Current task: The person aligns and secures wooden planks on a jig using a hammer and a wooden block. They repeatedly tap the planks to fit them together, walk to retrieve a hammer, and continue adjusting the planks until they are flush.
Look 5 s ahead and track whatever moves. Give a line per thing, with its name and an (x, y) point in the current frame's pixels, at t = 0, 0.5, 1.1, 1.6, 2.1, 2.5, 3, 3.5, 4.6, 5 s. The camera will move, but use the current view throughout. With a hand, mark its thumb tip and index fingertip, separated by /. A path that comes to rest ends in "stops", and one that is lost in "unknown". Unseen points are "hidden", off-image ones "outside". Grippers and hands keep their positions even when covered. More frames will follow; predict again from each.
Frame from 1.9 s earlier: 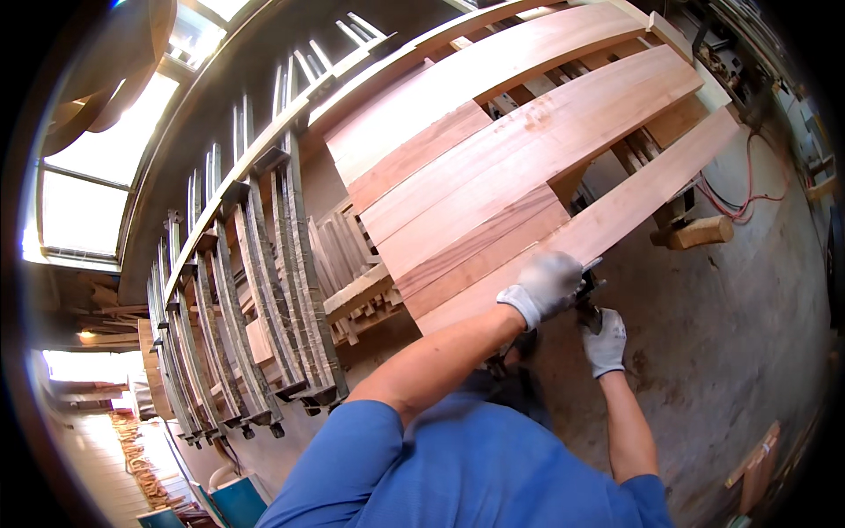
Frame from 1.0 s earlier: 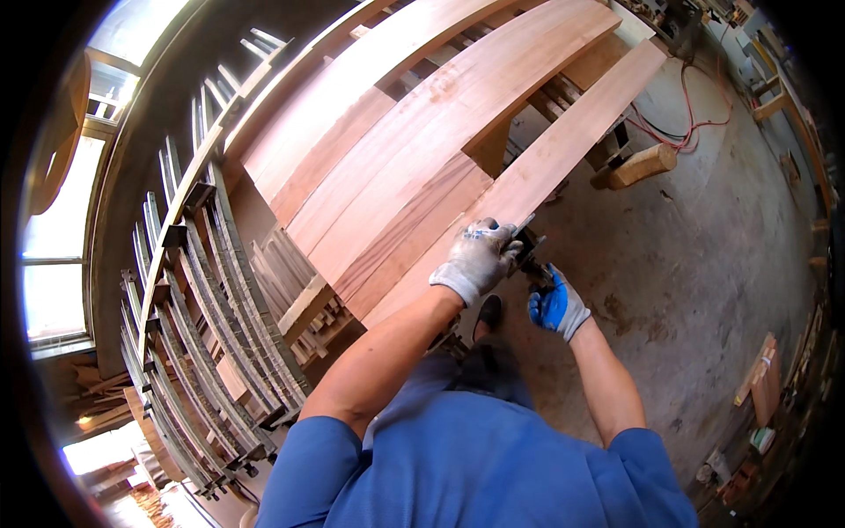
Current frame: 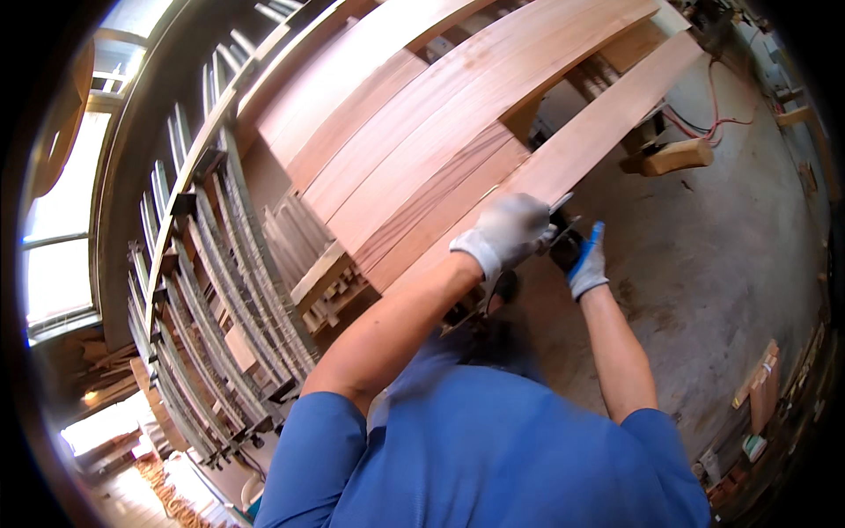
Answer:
wooden clamp-turning handle: (671, 157) (671, 157) (671, 157) (671, 157) (671, 157) (671, 157) (671, 157) (671, 157) (671, 157) (642, 167)
long plank with short side piece: (301, 55) (301, 55) (301, 55) (337, 6) (356, 6) (345, 4) (334, 13) (349, 18) outside outside
left hand: (546, 231)/(543, 215) (465, 296)/(476, 270) (463, 294)/(470, 270) (257, 113)/(249, 124) (266, 98)/(278, 100) (259, 90)/(268, 96) (259, 101)/(266, 105) (266, 101)/(272, 105) (400, 165)/(383, 130) (460, 211)/(444, 164)
right hand: (597, 221)/(564, 222) (559, 315)/(533, 314) (563, 279)/(550, 282) (443, 206)/(450, 195) (325, 73)/(352, 67) (312, 51)/(325, 51) (298, 66)/(318, 61) (313, 128)/(322, 93) (590, 183)/(602, 176) (630, 178)/(636, 175)

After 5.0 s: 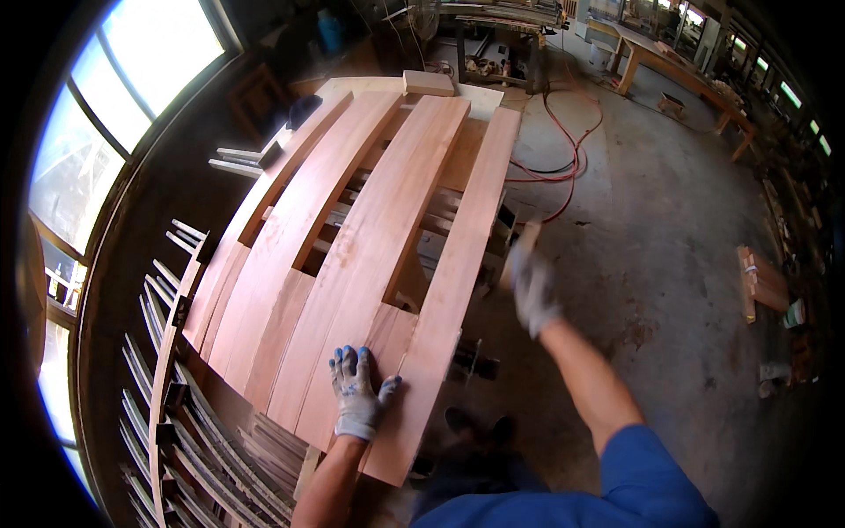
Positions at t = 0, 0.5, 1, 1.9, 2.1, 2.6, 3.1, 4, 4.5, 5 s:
wooden clamp-turning handle: (520, 253) (526, 247) (532, 240) (542, 238) (534, 237) (541, 247) (524, 255) (525, 236) (534, 238) (555, 231)
right hand: (513, 272)/(518, 264) (559, 281)/(552, 303) (561, 200)/(533, 217) (541, 248)/(510, 259) (562, 168)/(535, 175) (549, 230)/(517, 239) (536, 238)/(523, 260) (516, 313)/(512, 305) (548, 227)/(522, 238) (549, 212)/(543, 220)

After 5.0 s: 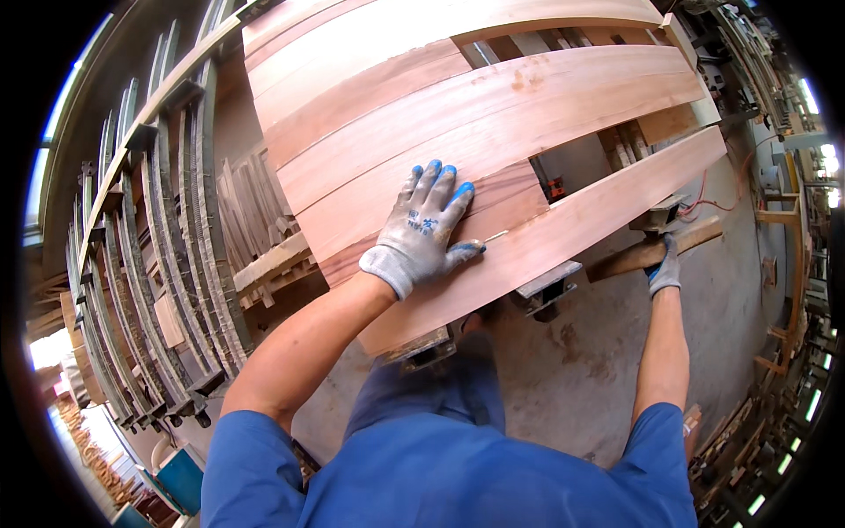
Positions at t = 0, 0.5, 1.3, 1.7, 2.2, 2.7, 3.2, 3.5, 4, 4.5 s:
wooden clamp-turning handle: (655, 249) (626, 312) (575, 327) (517, 374) (489, 365) (475, 369) (474, 355) (467, 353) (446, 370) (471, 353)
left hand: (476, 247)/(467, 186) (472, 249)/(463, 186) (472, 243)/(466, 181) (440, 266)/(452, 212) (407, 295)/(417, 233) stops
right hand: (668, 235)/(655, 231) (632, 297)/(626, 298) (535, 328)/(555, 324) (488, 374)/(519, 367) (457, 365)/(488, 358) (434, 369)/(473, 366) (442, 355)/(467, 349) (459, 355)/(476, 350) (463, 384)/(480, 372) (447, 344)/(430, 332)

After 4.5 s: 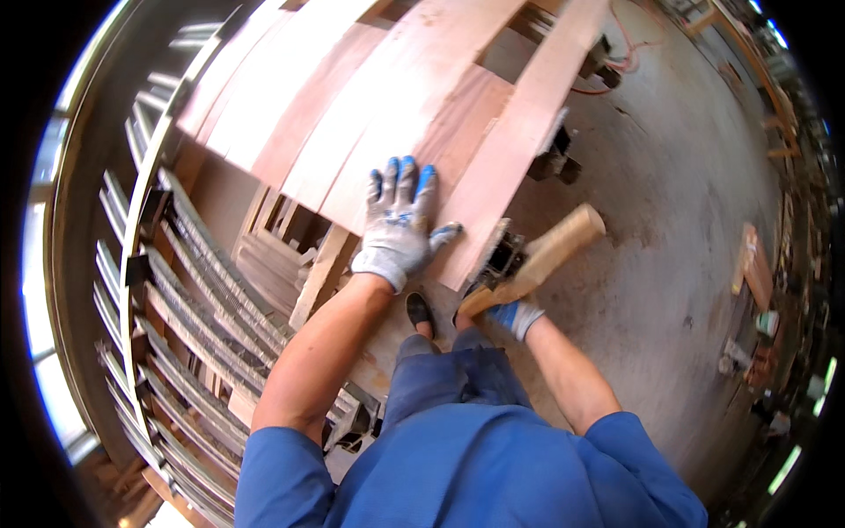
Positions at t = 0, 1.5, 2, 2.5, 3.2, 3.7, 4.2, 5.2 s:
wooden clamp-turning handle: (536, 264) (529, 281) (537, 272) (523, 284) (511, 272) (517, 295) (522, 286) (534, 276)
right hand: (512, 271)/(490, 270) (534, 226)/(516, 231) (559, 251)/(526, 262) (525, 232)/(518, 235) (563, 207)/(538, 202) (555, 294)/(499, 310) (523, 236)/(513, 236) (523, 242)/(510, 242)

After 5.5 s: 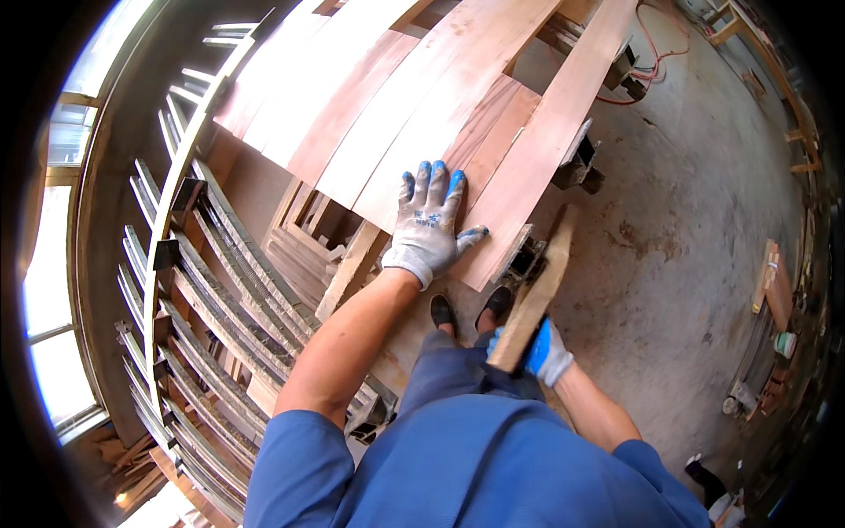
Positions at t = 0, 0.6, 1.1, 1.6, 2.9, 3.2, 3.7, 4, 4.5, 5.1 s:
wooden clamp-turning handle: (535, 290) (533, 299) (550, 263) stops
left hand: (484, 227)/(462, 171) (484, 228)/(461, 170) (472, 218)/(461, 172) (405, 292)/(391, 282) (263, 105)/(261, 139) (262, 106)/(256, 139) (262, 115)/(269, 135) (257, 112)/(240, 140) (359, 142)/(311, 115) (371, 153)/(331, 115)
right hand: (542, 299)/(512, 305) (588, 200)/(570, 199) (453, 266)/(475, 200) (472, 273)/(474, 216) (472, 280)/(475, 224) (473, 286)/(477, 225) (469, 276)/(473, 224) (476, 287)/(481, 230) (464, 281)/(472, 226) (456, 274)/(466, 221)

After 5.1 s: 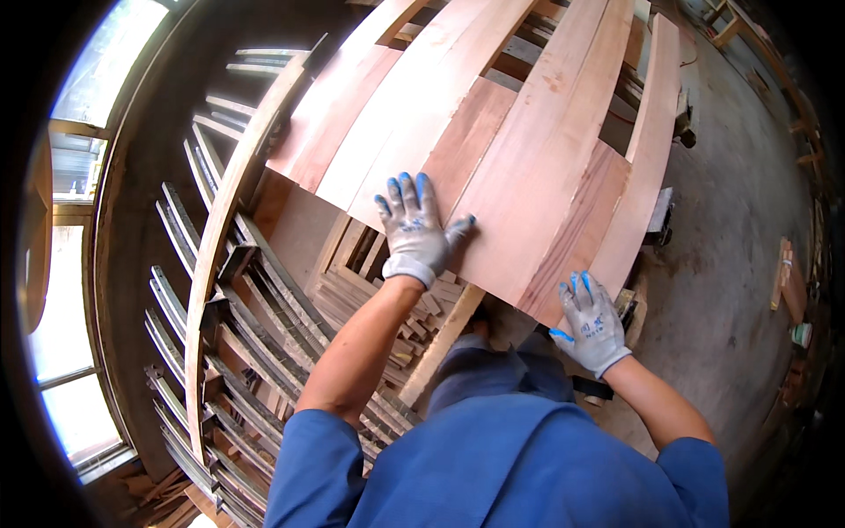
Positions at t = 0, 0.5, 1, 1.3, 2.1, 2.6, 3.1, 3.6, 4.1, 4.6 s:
wooden clamp-turning handle: (635, 314) (635, 314) (635, 314) (635, 314) (651, 319) (612, 327) (598, 346) (591, 344) (597, 353) (617, 338)
left hand: (472, 221)/(424, 176) (501, 233)/(433, 198) unknown
right hand: (556, 334)/(566, 287) (549, 333)/(554, 289) (554, 344)/(553, 306) (628, 361)/(619, 356) (657, 312)/(656, 306) (643, 246)/(642, 261) (603, 253)/(593, 265) (613, 263)/(604, 262) (607, 266)/(595, 261) (622, 305)/(608, 304)

